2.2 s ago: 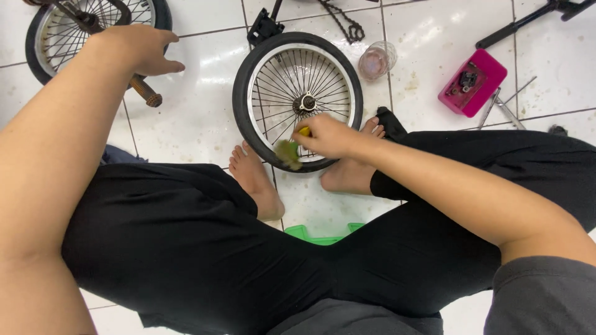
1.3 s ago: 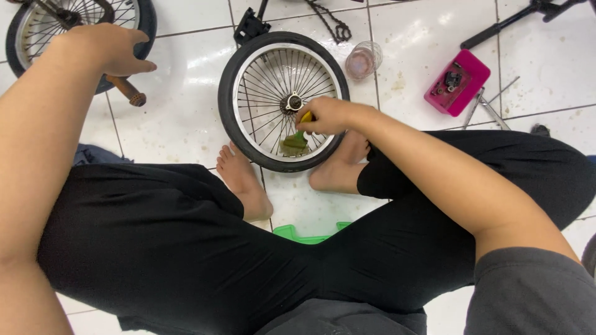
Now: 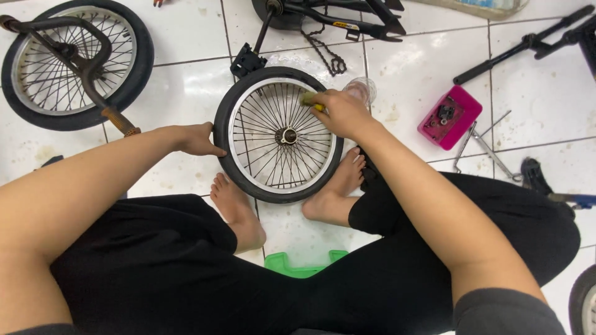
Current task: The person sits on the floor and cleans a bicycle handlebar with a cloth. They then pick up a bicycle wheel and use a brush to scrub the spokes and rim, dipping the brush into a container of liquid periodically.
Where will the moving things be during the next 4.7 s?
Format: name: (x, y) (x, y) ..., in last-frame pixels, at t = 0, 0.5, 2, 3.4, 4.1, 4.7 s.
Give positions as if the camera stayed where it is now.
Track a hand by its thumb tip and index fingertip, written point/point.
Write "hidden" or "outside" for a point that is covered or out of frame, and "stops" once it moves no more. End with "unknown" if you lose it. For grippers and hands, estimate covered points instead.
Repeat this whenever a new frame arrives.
yellow-handled brush: (314, 103) (322, 93) (313, 132) (278, 153) (323, 100) (312, 96)
small bicycle wheel without fork: (279, 135) (279, 120) (263, 104) stops
left hand: (227, 152)/(210, 129) (225, 130)/(217, 101) (191, 73)/(194, 28) (79, 64)/(55, 5) (337, 238)/(334, 218) (340, 219)/(333, 200)
right hand: (311, 111)/(307, 104) (312, 98)/(315, 93) (305, 136)/(304, 126) (277, 148)/(281, 144) (319, 108)/(320, 104) (301, 108)/(306, 99)

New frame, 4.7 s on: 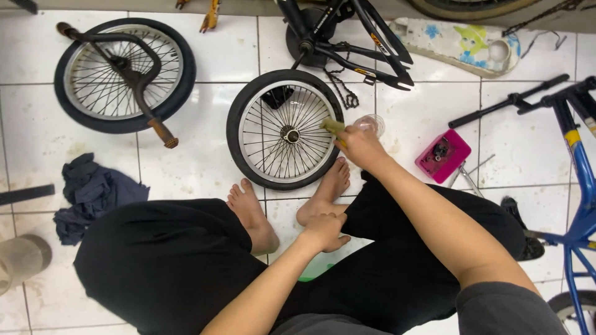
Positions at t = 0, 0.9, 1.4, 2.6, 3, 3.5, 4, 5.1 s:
yellow-handled brush: (337, 134) (333, 139) (341, 128) (242, 145) (258, 176) (320, 159) (298, 135) (309, 128)
left hand: (348, 238)/(342, 221) (344, 236)/(338, 222) (344, 237)/(339, 222) (340, 242)/(329, 236) (339, 242)/(329, 237) (340, 241)/(328, 237) (342, 242)/(333, 234) (342, 240)/(333, 228)
right hand: (327, 143)/(331, 136) (332, 147)/(332, 142) (330, 139)/(335, 136) (246, 152)/(243, 144) (260, 180)/(258, 177) (319, 163)/(321, 161) (302, 137)/(299, 132) (312, 129)/(310, 124)

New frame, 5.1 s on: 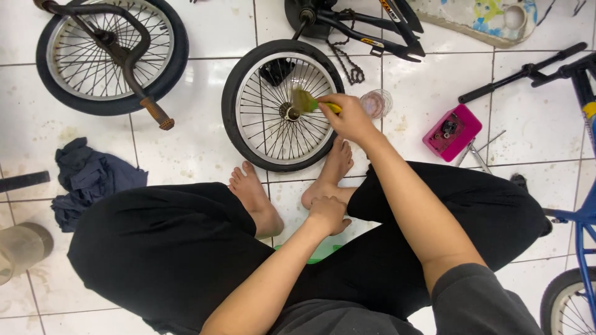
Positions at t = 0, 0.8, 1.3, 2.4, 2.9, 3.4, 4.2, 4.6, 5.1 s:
yellow-handled brush: (316, 104) (340, 99) (340, 99) (336, 121) (300, 156) (285, 163) (263, 157) (248, 104) (299, 57)
right hand: (319, 106)/(316, 101) (338, 105)/(341, 102) (338, 106)/(341, 103) (337, 126)/(338, 126) (295, 160)/(300, 162) (289, 163)/(287, 161) (270, 162)/(265, 158) (257, 116)/(248, 109) (299, 63)/(300, 56)

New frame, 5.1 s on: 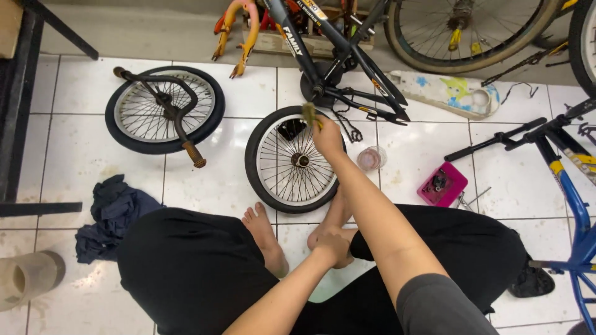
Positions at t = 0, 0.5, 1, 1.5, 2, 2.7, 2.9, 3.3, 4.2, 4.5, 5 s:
yellow-handled brush: (312, 118) (315, 127) (330, 133) (336, 151) (314, 147) (278, 141) (272, 173) (284, 196) (279, 192) (301, 201) (308, 194)
left hand: (352, 260)/(343, 249) (351, 266)/(343, 255) (351, 262)/(344, 250) (350, 261)/(344, 249) (349, 266)/(338, 258) (350, 264)/(340, 257) (350, 264)/(340, 258) (351, 263)/(340, 259) (352, 263)/(340, 259) (353, 265)/(340, 261) (354, 262)/(342, 255)
right hand: (312, 122)/(313, 118) (317, 133)/(314, 128) (327, 146)/(327, 143) (332, 161)/(334, 163) (317, 200)/(320, 204) (281, 153)/(280, 147) (276, 179)/(275, 176) (280, 197)/(282, 197) (282, 194)/(284, 193) (302, 203)/(303, 203) (311, 196)/(310, 194)

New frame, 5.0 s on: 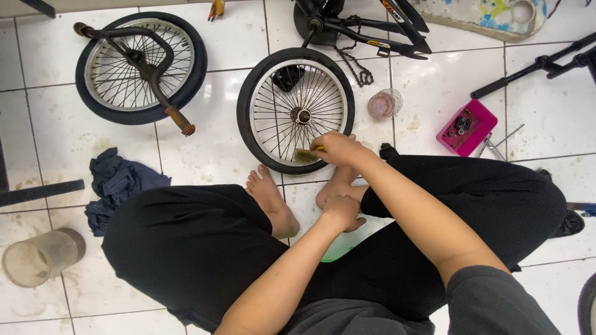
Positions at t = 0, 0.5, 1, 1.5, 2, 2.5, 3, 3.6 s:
yellow-handled brush: (310, 153) (322, 135) (326, 127) (345, 125) (351, 109) (351, 102) (350, 104) (347, 125)
right hand: (313, 154)/(312, 152) (323, 133)/(324, 129) (329, 128)/(329, 124) (348, 124)/(346, 122) (353, 110)/(355, 112) (352, 107)/(354, 105) (351, 108)/(352, 106) (347, 123)/(348, 134)

